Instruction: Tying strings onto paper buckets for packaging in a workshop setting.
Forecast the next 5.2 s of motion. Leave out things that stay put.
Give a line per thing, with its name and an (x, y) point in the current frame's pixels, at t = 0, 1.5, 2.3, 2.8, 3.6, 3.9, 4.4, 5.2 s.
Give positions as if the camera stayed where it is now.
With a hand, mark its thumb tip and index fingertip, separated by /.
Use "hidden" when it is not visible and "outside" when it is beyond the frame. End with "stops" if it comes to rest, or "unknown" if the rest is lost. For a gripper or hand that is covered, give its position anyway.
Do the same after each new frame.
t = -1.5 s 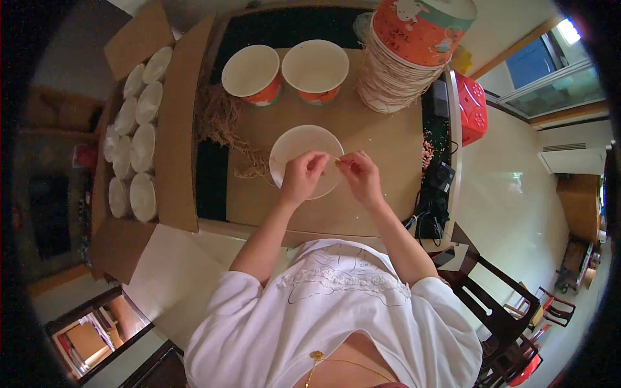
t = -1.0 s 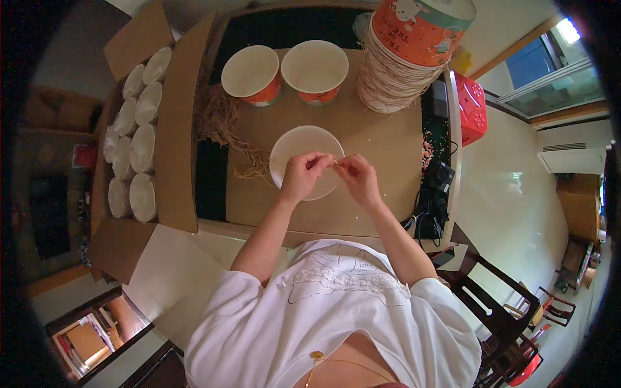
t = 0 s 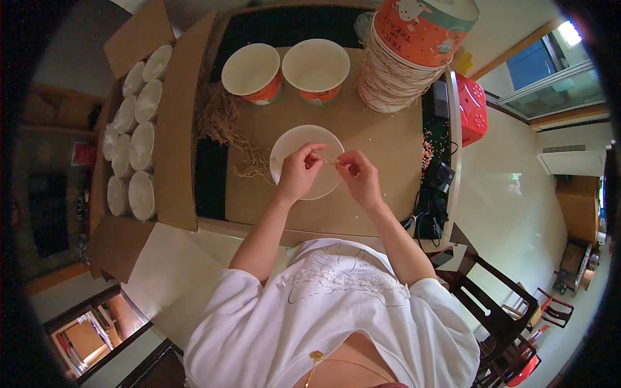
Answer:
orange paper bucket: (307, 156) (307, 156) (307, 156) (307, 156) (307, 156) (307, 156) (307, 156) (317, 169)
left hand: (321, 162)/(324, 148) (325, 160)/(327, 161) (318, 160)/(319, 161) (324, 161)/(326, 155) (320, 153)/(324, 154) (322, 157)/(321, 158) (314, 150)/(311, 153) (288, 168)/(288, 169)
right hand: (340, 166)/(342, 161) (335, 169)/(336, 165) (335, 166)/(338, 164) (335, 167)/(335, 163) (335, 167)/(337, 163) (331, 167)/(333, 164) (330, 165)/(332, 161) (354, 161)/(356, 159)

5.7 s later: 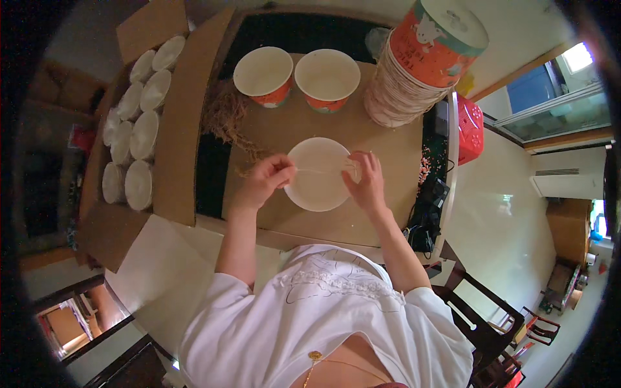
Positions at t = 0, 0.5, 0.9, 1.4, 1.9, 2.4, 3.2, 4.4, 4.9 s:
orange paper bucket: (317, 175) (322, 176) (317, 176) (315, 179) (310, 179) (321, 204) (464, 3) (438, 42) (438, 42)
orange paper bucket: (327, 81) (327, 81) (327, 81) (327, 81) (327, 81) (327, 81) (327, 81) (331, 119) (335, 128)
piece of twine: (316, 172) (356, 165) (350, 163) (349, 166) (344, 161) hidden hidden hidden hidden
left hand: (289, 169)/(290, 169) (304, 167)/(304, 151) (346, 164)/(345, 158) (347, 168)/(345, 164) (276, 156)/(277, 150) (290, 183)/(294, 192) (496, 20)/outside (271, 193)/(269, 191) (280, 194)/(282, 195)
right hand: (351, 165)/(354, 159) (360, 163)/(362, 158) (353, 168)/(356, 163) (352, 169)/(355, 165) (348, 156)/(347, 154) (344, 185)/(342, 190) (484, 12)/(479, 3) (336, 152)/(329, 143) (325, 212)/(321, 209)

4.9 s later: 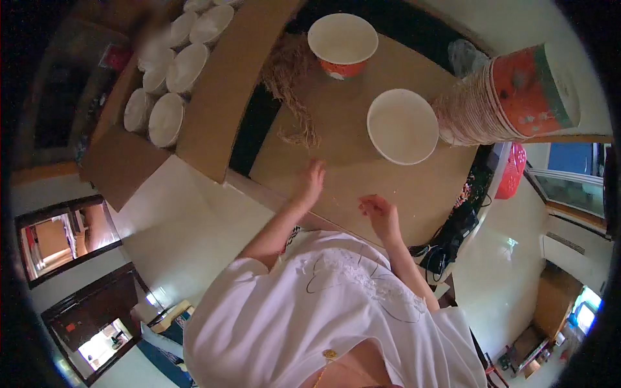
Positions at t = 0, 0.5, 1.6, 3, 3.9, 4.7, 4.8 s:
piece of twine: hidden (348, 185) (332, 161) hidden hidden (430, 198) (423, 198)
left hand: (318, 170)/(319, 172) (359, 198)/(358, 195) (331, 167)/(333, 165) (354, 227)/(371, 217) (369, 225)/(375, 218) (373, 250)/(390, 246) (378, 249)/(396, 243)
right hand: (361, 205)/(357, 201) (367, 197)/(363, 194) (413, 192)/(410, 184) (497, 123)/(488, 98) (404, 220)/(402, 212) (395, 258)/(393, 251) (388, 261)/(385, 255)

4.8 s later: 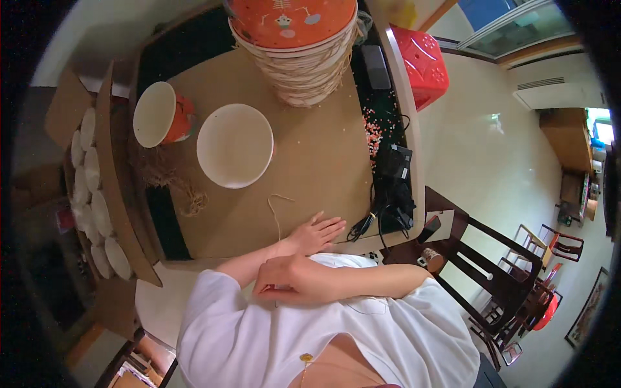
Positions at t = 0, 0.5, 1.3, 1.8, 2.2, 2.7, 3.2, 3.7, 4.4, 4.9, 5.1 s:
orange paper bucket: (236, 145) (236, 145) (236, 145) (236, 145) (236, 145) (236, 145) (236, 145) (236, 145) (242, 179) stops
piece of twine: (275, 211) (294, 210) (278, 204) (286, 200) (263, 215) (283, 208) (286, 194) (289, 191) (304, 185) stops
left hand: (330, 245)/(342, 229) (355, 191)/(351, 165) (335, 132)/(306, 114) (352, 132)/(337, 110) (358, 173)/(352, 147) (270, 230)/(273, 224) (260, 209)/(262, 219) (257, 211)/(257, 218) (238, 189)/(240, 180) (244, 205)/(248, 188) (241, 200)/(243, 186)
right hand: (268, 299)/(264, 294) (282, 289)/(275, 285) (291, 273)/(283, 270) (295, 271)/(284, 267) (288, 265)/(278, 262) (309, 200)/(297, 170) (272, 218)/(269, 208) (265, 216)/(264, 214) (263, 201)/(260, 196) (266, 200)/(260, 191) (265, 201)/(261, 191)

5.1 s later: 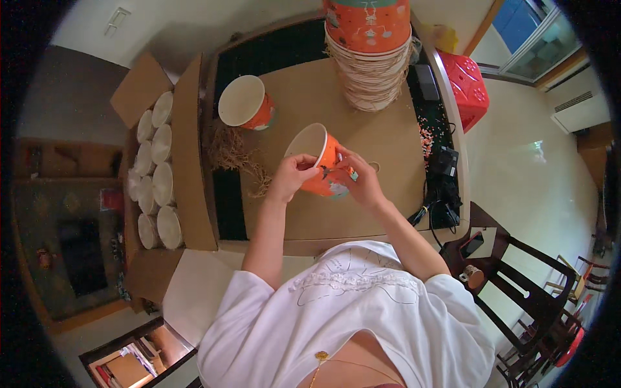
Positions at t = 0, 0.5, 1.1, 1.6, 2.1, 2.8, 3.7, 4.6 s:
orange paper bucket: (319, 160) (321, 147) (330, 142) (328, 145) (325, 153) (331, 168) (333, 164) (338, 159)
piece of twine: (375, 166) (375, 167) (352, 186) (353, 186) (353, 187) (342, 211) (348, 205) (343, 207)
left hand: (319, 172)/(322, 162) (337, 163)/(338, 155) (350, 159)/(351, 152) (353, 160)/(355, 152) (352, 161)/(353, 158) (347, 162)/(348, 164) (354, 168)/(349, 169) (367, 172)/(360, 170)
right hand: (339, 177)/(338, 167) (345, 179)/(345, 172) (360, 159)/(362, 155) (360, 156)/(361, 154) (362, 161)/(362, 161) (351, 155)/(349, 153) (357, 170)/(357, 168) (364, 161)/(366, 162)

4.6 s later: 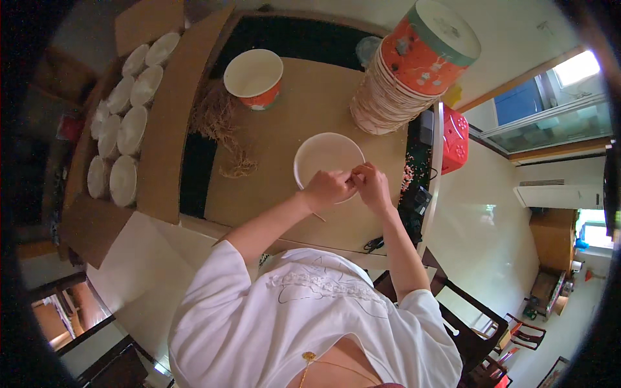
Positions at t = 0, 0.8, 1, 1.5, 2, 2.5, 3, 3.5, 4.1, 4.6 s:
orange paper bucket: (329, 167) (322, 167) (318, 166) (313, 169) stops
piece of twine: (319, 214) (327, 194) (326, 195) (326, 189) (325, 190) (326, 189) (333, 186) (327, 186) (331, 184) (332, 183)
left hand: (354, 188)/(348, 184) (342, 175)/(342, 181) (338, 175)/(341, 181) (334, 176)/(338, 179) (334, 178)/(337, 180) (333, 177)/(336, 179) (335, 180)/(336, 179) (328, 172)/(327, 170) (328, 179)/(327, 177) (328, 173)/(327, 176)
right hand: (352, 177)/(354, 178) (352, 177)/(353, 178) (349, 179)/(349, 179) (349, 185)/(345, 178) (347, 187)/(342, 179) (342, 183)/(343, 181) stops

